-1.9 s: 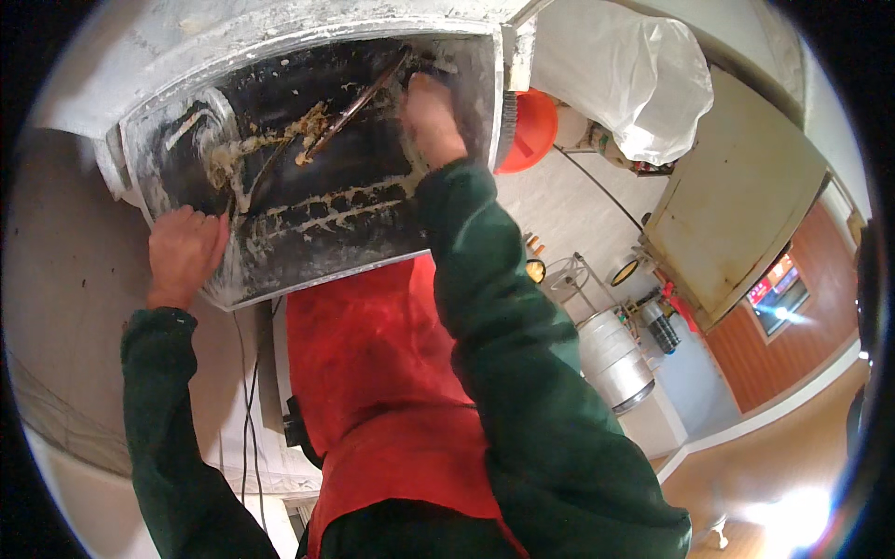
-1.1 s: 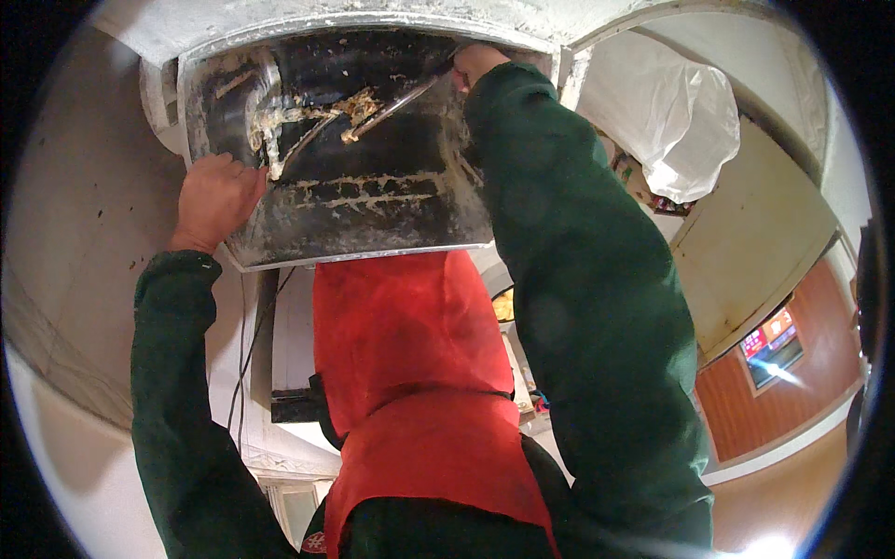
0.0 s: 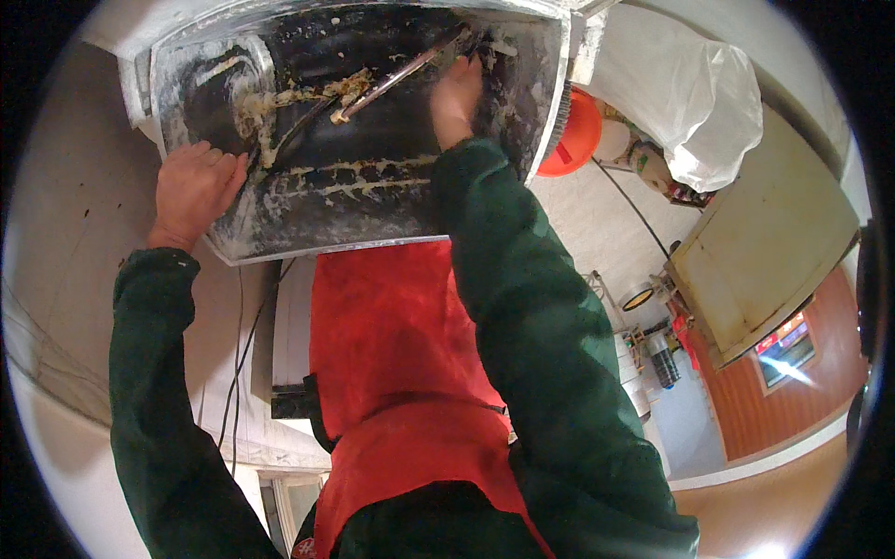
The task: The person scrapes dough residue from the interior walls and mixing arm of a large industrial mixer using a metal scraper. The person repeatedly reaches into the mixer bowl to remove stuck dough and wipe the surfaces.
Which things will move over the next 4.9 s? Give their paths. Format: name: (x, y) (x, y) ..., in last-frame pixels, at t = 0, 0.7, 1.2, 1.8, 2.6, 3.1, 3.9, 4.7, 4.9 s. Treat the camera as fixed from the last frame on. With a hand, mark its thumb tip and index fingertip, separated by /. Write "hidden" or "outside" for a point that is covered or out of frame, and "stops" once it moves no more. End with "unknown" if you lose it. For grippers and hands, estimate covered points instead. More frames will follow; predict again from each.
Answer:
metal scraper: (470, 49) (451, 79) (436, 102) (388, 108) (409, 85) (398, 88) (384, 100) (355, 116) (351, 91)
left hand: (242, 156)/(222, 176) (241, 154)/(221, 173) (243, 153)/(220, 174) (247, 152)/(225, 167) (252, 160)/(238, 172) (255, 162)/(241, 173) (245, 154)/(224, 172) (236, 152)/(212, 170) (235, 150)/(212, 166)
right hand: (466, 54)/(471, 51) (445, 82)/(434, 87) (434, 107)/(424, 117) (377, 120)/(373, 127) (408, 98)/(408, 100) (398, 95)/(388, 119) (381, 108)/(363, 122) (328, 155)/(341, 149) (328, 119)/(340, 114)

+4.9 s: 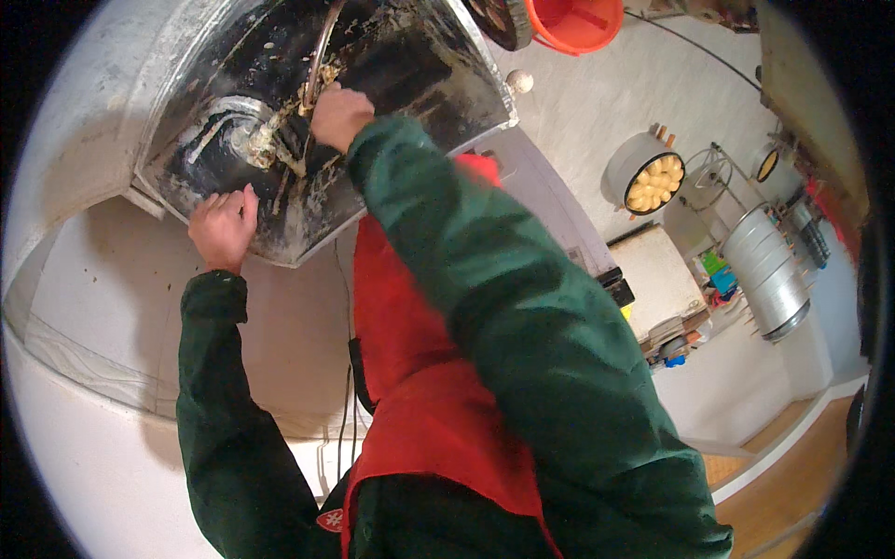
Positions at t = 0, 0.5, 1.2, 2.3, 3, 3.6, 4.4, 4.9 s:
metal scraper: (329, 80) (365, 64) (338, 69) (342, 67) (349, 60) (337, 88) (352, 59) (342, 65)
right hand: (325, 112)/(336, 101) (374, 67)/(378, 61) (353, 70)/(352, 64) (357, 66)/(354, 60) (356, 67)/(366, 65) (327, 102)/(332, 99) (364, 67)/(366, 68) (354, 73)/(358, 70)

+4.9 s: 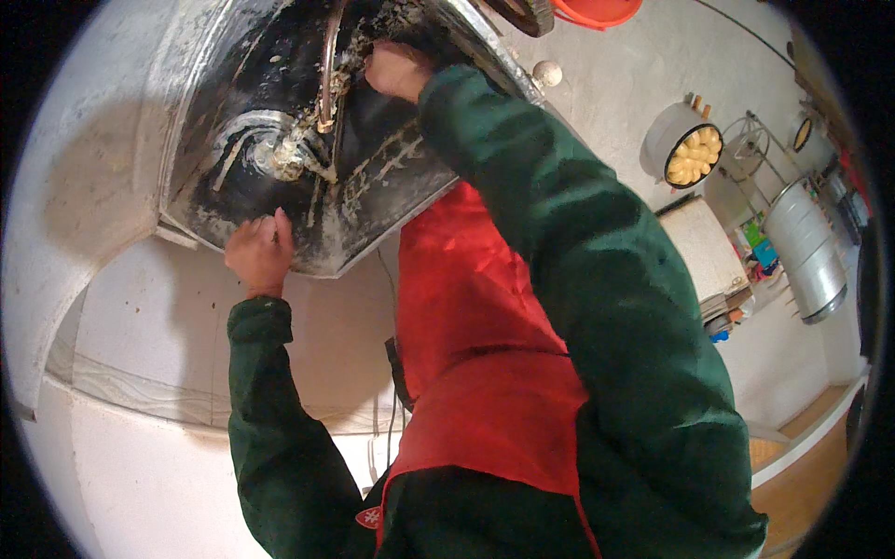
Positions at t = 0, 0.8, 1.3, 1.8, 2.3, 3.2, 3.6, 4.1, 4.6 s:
metal scraper: (358, 64) (343, 72) (340, 63) (343, 70) (345, 76) (329, 55) (328, 54) (318, 91) (334, 85)
right hand: (371, 71)/(376, 67) (347, 98)/(362, 82) (352, 78)/(353, 60) (349, 84)/(368, 71) (342, 92)/(361, 89) (361, 67)/(374, 63) (347, 70)/(360, 65) (327, 88)/(338, 97) (332, 89)/(340, 110)

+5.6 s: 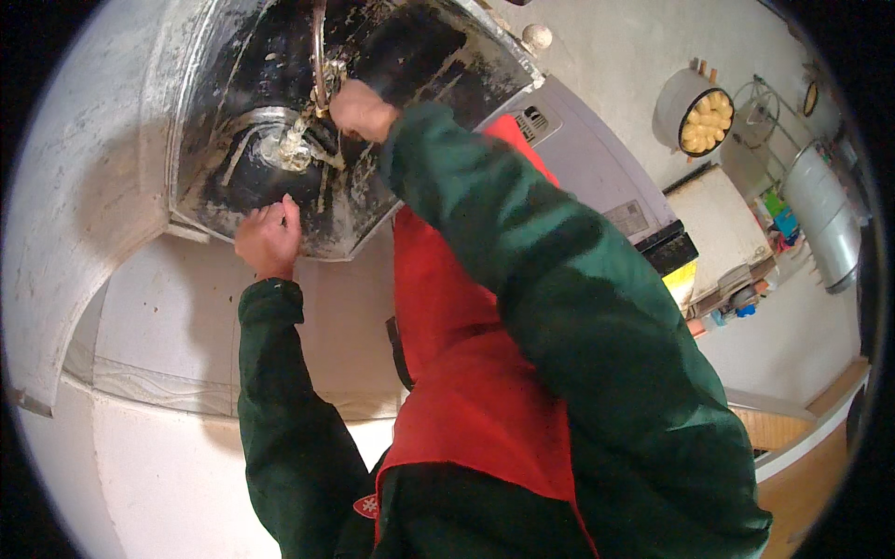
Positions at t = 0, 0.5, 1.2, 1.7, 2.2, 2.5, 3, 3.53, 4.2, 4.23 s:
metal scraper: (334, 75) (338, 75) (346, 74) (340, 72) (348, 67) (352, 53) (338, 78) (355, 82) (342, 50) (336, 70)
right hand: (349, 124)/(347, 123) (330, 105)/(334, 113) (361, 105)/(369, 105) (353, 97)/(356, 87) (360, 83)/(366, 80) (358, 63)/(365, 61) (340, 76)/(361, 81) (362, 84)/(369, 105) (365, 82)/(378, 67) (364, 97)/(371, 82)

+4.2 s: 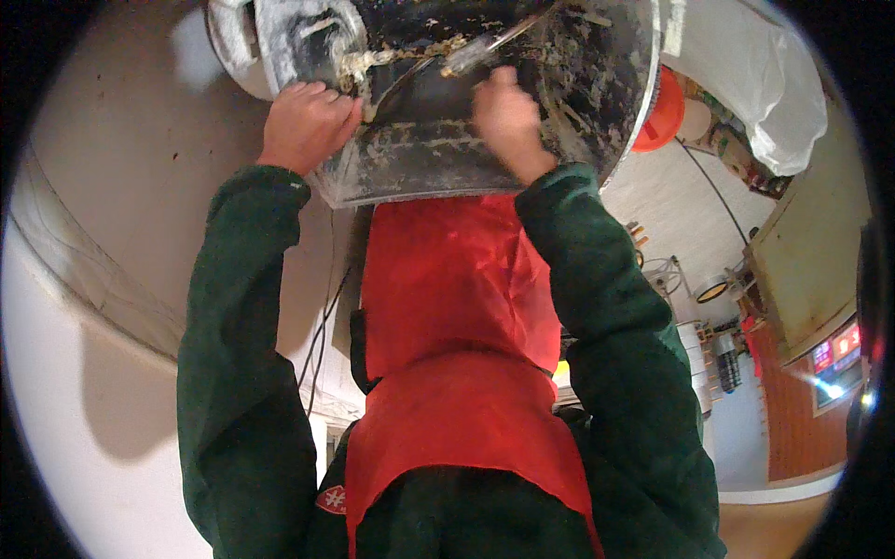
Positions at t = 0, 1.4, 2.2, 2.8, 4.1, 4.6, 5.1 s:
metal scraper: (477, 56) (457, 40) (460, 42) (463, 26) (487, 58) (476, 64) (472, 62)
left hand: (358, 102)/(336, 116) (369, 104)/(361, 110) (352, 108)/(341, 114) (355, 108)/(345, 111) (360, 109)/(344, 122) stops
right hand: (471, 93)/(487, 88) (484, 24)/(464, 31) (478, 30)/(476, 33) (477, 14)/(471, 10) (486, 84)/(488, 86) (485, 79)/(478, 97) (482, 79)/(472, 99)

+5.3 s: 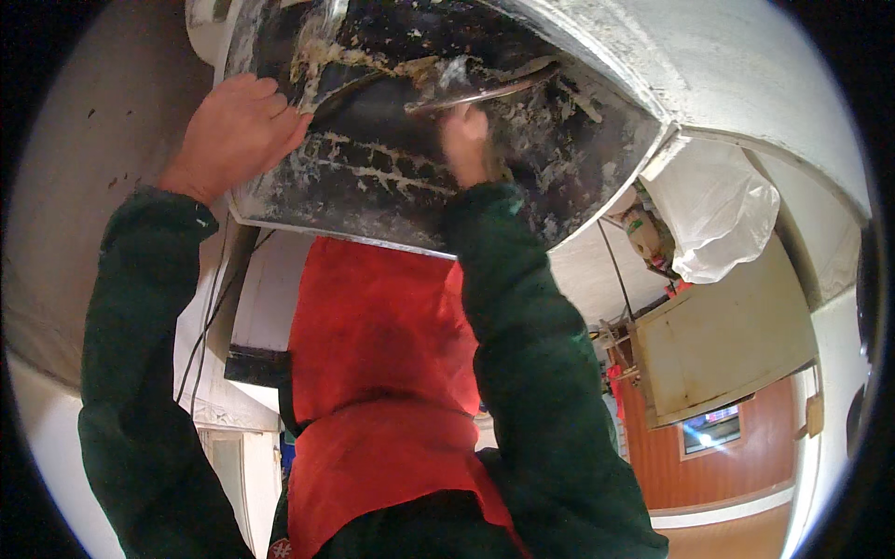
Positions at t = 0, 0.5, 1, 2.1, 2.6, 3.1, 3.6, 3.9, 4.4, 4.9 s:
metal scraper: (454, 82) (458, 77) (483, 96) (455, 74) (449, 80) (434, 80) (421, 82) (425, 82) (452, 49) (463, 54)
left hand: (299, 121)/(278, 127) (307, 121)/(286, 126) (316, 119)/(307, 115) (321, 118)/(306, 122) (323, 122)/(310, 118) (327, 124)/(307, 118) (323, 115)/(304, 110) (304, 116)/(287, 119) (309, 117)/(291, 119) (302, 113)/(291, 114)
right hand: (446, 100)/(442, 109) (457, 94)/(459, 91) (499, 116)/(508, 116) (454, 76)/(465, 76) (464, 82)/(474, 83) (424, 81)/(458, 75) (428, 82)/(442, 73) (426, 78)/(456, 75) (455, 53)/(470, 49) (502, 73)/(492, 56)

